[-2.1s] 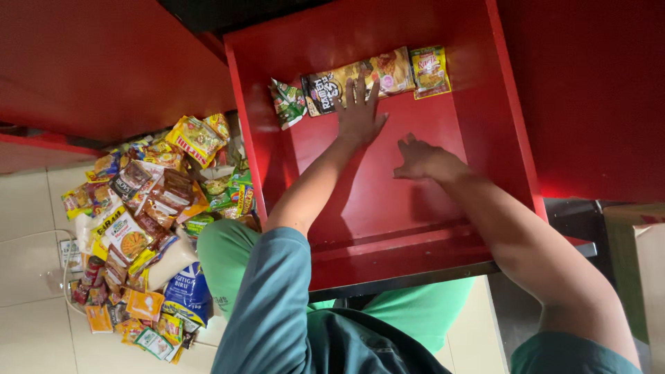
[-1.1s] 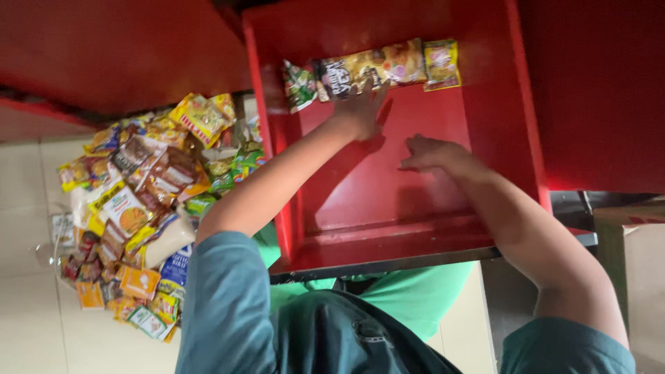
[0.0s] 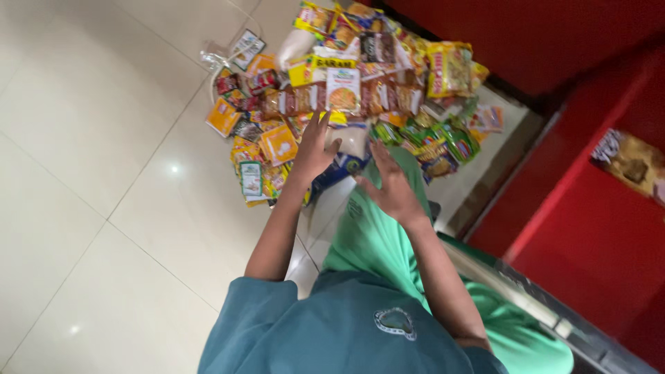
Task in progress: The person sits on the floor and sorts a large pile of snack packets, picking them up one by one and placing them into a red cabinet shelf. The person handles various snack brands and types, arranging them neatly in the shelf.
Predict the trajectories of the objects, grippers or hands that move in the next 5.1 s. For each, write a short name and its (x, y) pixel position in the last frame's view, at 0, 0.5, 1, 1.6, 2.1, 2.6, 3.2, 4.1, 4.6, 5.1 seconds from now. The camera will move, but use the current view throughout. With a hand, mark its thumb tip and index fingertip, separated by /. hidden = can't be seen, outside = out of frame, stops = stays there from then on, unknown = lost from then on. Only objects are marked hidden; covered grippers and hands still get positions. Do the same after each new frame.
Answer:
yellow Racik seasoning sachet: (313, 19) (313, 19) (313, 19) (313, 25) (302, 20) (310, 76) (313, 81) (313, 82) (367, 88) (582, 183)
left hand: (340, 144)/(328, 114) (344, 115)/(332, 92) (332, 117)/(323, 95) (318, 30)/(290, 31) (302, 36)/(294, 25) (322, 99)/(316, 89) (320, 97)/(319, 91) (320, 97)/(314, 86) (357, 95)/(355, 94) (587, 160)/(605, 139)
right hand: (359, 184)/(374, 146) (335, 95)/(341, 67) (319, 82)/(324, 60) (322, 85)/(326, 64) (320, 85)/(325, 64) (334, 82)/(325, 62) (334, 106)/(348, 87) (328, 103)/(344, 76) (373, 171)/(395, 125) (602, 217)/(643, 206)

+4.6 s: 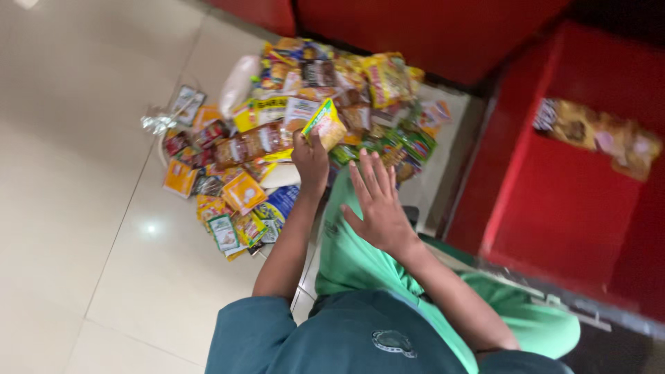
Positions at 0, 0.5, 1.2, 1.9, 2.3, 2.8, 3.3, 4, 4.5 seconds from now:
yellow Racik seasoning sachet: (324, 125) (548, 190) outside outside outside outside outside outside outside
left hand: (316, 133)/(315, 131) (536, 166)/(547, 144) (656, 168)/outside outside outside outside outside (640, 173)/(662, 164) (656, 157)/outside
right hand: (345, 208)/(356, 162) (561, 218)/(594, 200) outside (651, 196)/outside (650, 196)/outside (648, 197)/outside (642, 201)/outside (638, 205)/outside (632, 204)/(664, 182)

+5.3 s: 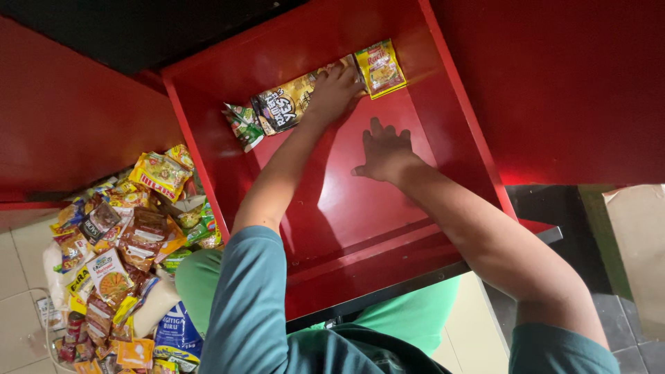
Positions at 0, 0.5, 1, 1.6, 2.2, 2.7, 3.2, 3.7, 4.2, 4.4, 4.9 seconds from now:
left hand: (360, 97)/(361, 85) (356, 99)/(362, 84) (355, 104)/(357, 73) (355, 106)/(353, 71) (354, 105)/(342, 74) (340, 136)/(338, 88) (278, 223)/(240, 171) (188, 325)/(123, 302) (127, 365)/(91, 360) (114, 343)/(91, 337) (134, 312)/(110, 303)
right hand: (355, 174)/(369, 133) (355, 174)/(369, 133) (356, 175)/(370, 135) (355, 178)/(363, 136) (357, 169)/(367, 122) (358, 169)/(367, 124) (315, 176)/(326, 105) (174, 354)/(167, 288) outside/(136, 355) outside/(145, 342) (122, 328)/(100, 305)

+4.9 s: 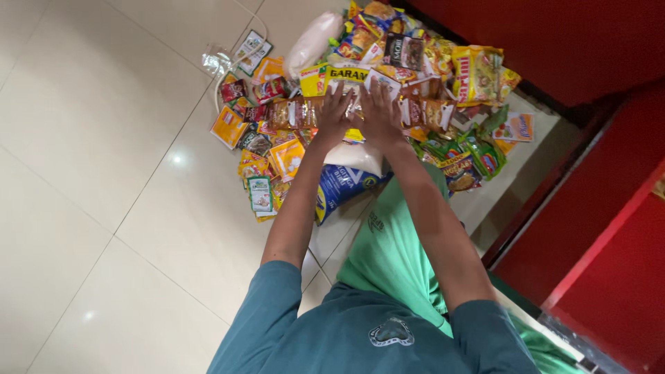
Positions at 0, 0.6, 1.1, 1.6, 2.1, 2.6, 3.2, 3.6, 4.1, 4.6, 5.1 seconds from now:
yellow Racik seasoning sachet: hidden hidden hidden (318, 134) (318, 134) (317, 135) (287, 132) (316, 117) (310, 119) (330, 86) (329, 88)
left hand: (353, 116)/(351, 91) (334, 112)/(323, 88) (324, 144)/(309, 119) (310, 161)/(294, 139) (306, 152)/(296, 137) (314, 135)/(313, 137) (282, 148)/(268, 137) (312, 122)/(310, 117) (307, 124)/(301, 117) (323, 87)/(316, 79) (322, 94)/(311, 82)
right hand: (353, 121)/(365, 88) (344, 128)/(351, 99) (343, 129)/(343, 102) (336, 143)/(332, 115) (327, 164)/(320, 132) (331, 163)/(322, 134) (328, 161)/(327, 127) (335, 159)/(334, 128) (336, 125)/(350, 80) (340, 131)/(350, 87) (352, 129)/(360, 91)

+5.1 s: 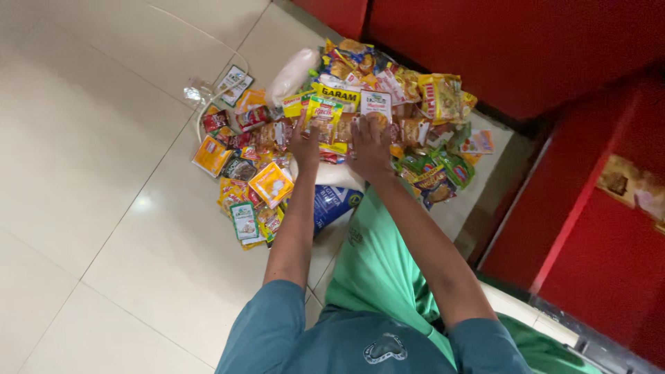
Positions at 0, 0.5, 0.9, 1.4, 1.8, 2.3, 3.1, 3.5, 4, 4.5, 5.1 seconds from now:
yellow Racik seasoning sachet: (322, 119) (348, 126) (533, 164) (638, 210) (635, 214) outside outside stops
left hand: (315, 125)/(303, 113) (347, 132)/(337, 114) (547, 177)/(564, 135) outside outside outside outside (650, 243)/outside (645, 227)/outside (660, 236)/outside outside
right hand: (346, 158)/(353, 122) (371, 195)/(391, 156) (521, 262)/(561, 222) outside outside outside outside outside outside outside outside

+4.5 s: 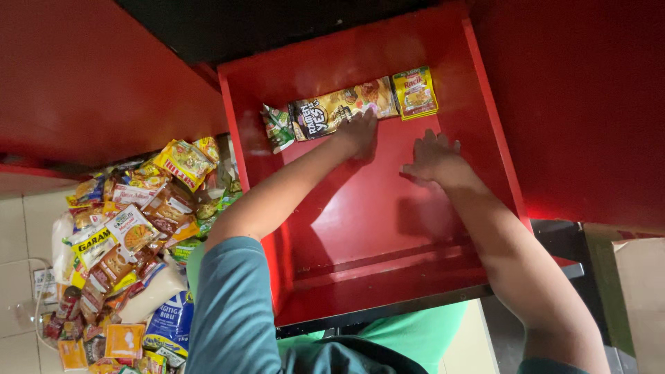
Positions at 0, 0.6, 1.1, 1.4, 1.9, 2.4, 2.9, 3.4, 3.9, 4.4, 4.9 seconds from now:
left hand: (370, 152)/(372, 113) (332, 216)/(324, 171) (231, 283)/(209, 247) (180, 337)/(162, 317) (169, 330)/(132, 329) (175, 322)/(137, 323) (170, 330)/(132, 329) (106, 359)/(86, 364) (102, 357)/(96, 359) (98, 340)/(75, 345) (98, 352)/(89, 347)
right hand: (402, 173)/(421, 147) (345, 184)/(350, 135) (209, 314)/(202, 263) outside/(143, 334) (160, 363)/(145, 329) (145, 339)/(118, 313) (148, 328)/(103, 302) (149, 323)/(104, 303) (152, 320)/(107, 301) stops

